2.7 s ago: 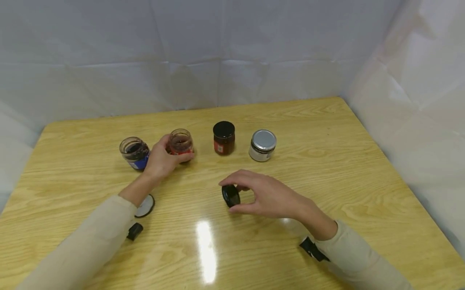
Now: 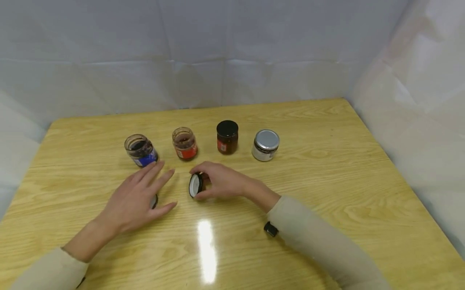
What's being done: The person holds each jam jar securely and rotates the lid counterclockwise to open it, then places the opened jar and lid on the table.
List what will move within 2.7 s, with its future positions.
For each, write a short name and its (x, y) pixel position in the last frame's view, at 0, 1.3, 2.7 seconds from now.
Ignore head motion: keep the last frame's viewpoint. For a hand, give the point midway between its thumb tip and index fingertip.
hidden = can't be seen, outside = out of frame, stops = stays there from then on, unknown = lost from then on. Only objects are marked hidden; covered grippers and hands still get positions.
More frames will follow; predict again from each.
black lid with white lining: (195, 185) (186, 190) (185, 192)
left hand: (170, 185) (167, 191) (180, 188)
right hand: (188, 184) (182, 189) (201, 171)

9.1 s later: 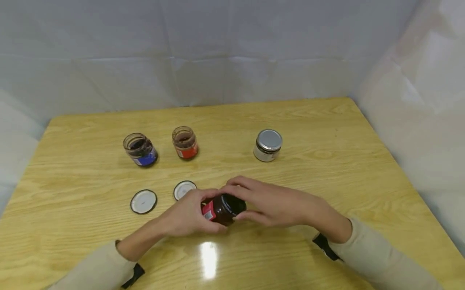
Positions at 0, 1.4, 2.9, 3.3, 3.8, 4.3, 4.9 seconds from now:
left hand: (224, 212) (223, 222) (222, 216) (221, 212) (222, 207) (221, 208) (221, 211)
right hand: (220, 204) (219, 215) (221, 204) (222, 207) (220, 195) stops

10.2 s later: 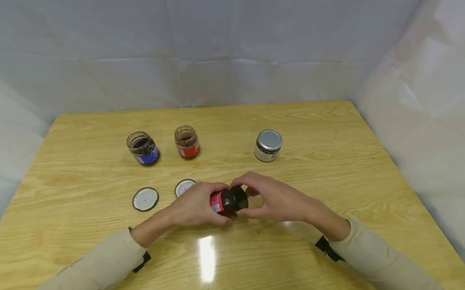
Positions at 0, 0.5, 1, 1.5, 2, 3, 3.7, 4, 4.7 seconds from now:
dark red jam jar with pink-red label: (225, 201) (226, 204) (223, 199) (223, 186) (225, 172) (233, 156) (232, 153) (232, 151) (231, 141)
black lid with white lining: (239, 198) (242, 200) (249, 191) (256, 183) (260, 182) (258, 187) (258, 188) stops
left hand: (227, 205) (227, 206) (223, 202) (223, 186) (225, 173) (229, 158) (230, 155) (230, 153) (229, 143)
right hand: (229, 199) (230, 201) (239, 192) (246, 183) (250, 181) (248, 186) stops

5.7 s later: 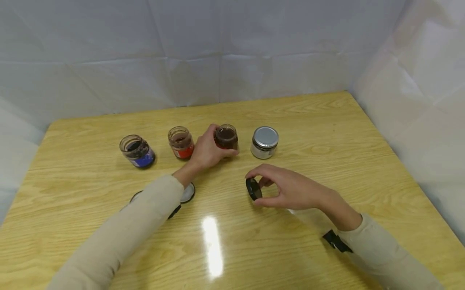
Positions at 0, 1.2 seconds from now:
black lid with white lining: (254, 189) (253, 162)
right hand: (244, 189) (244, 161)

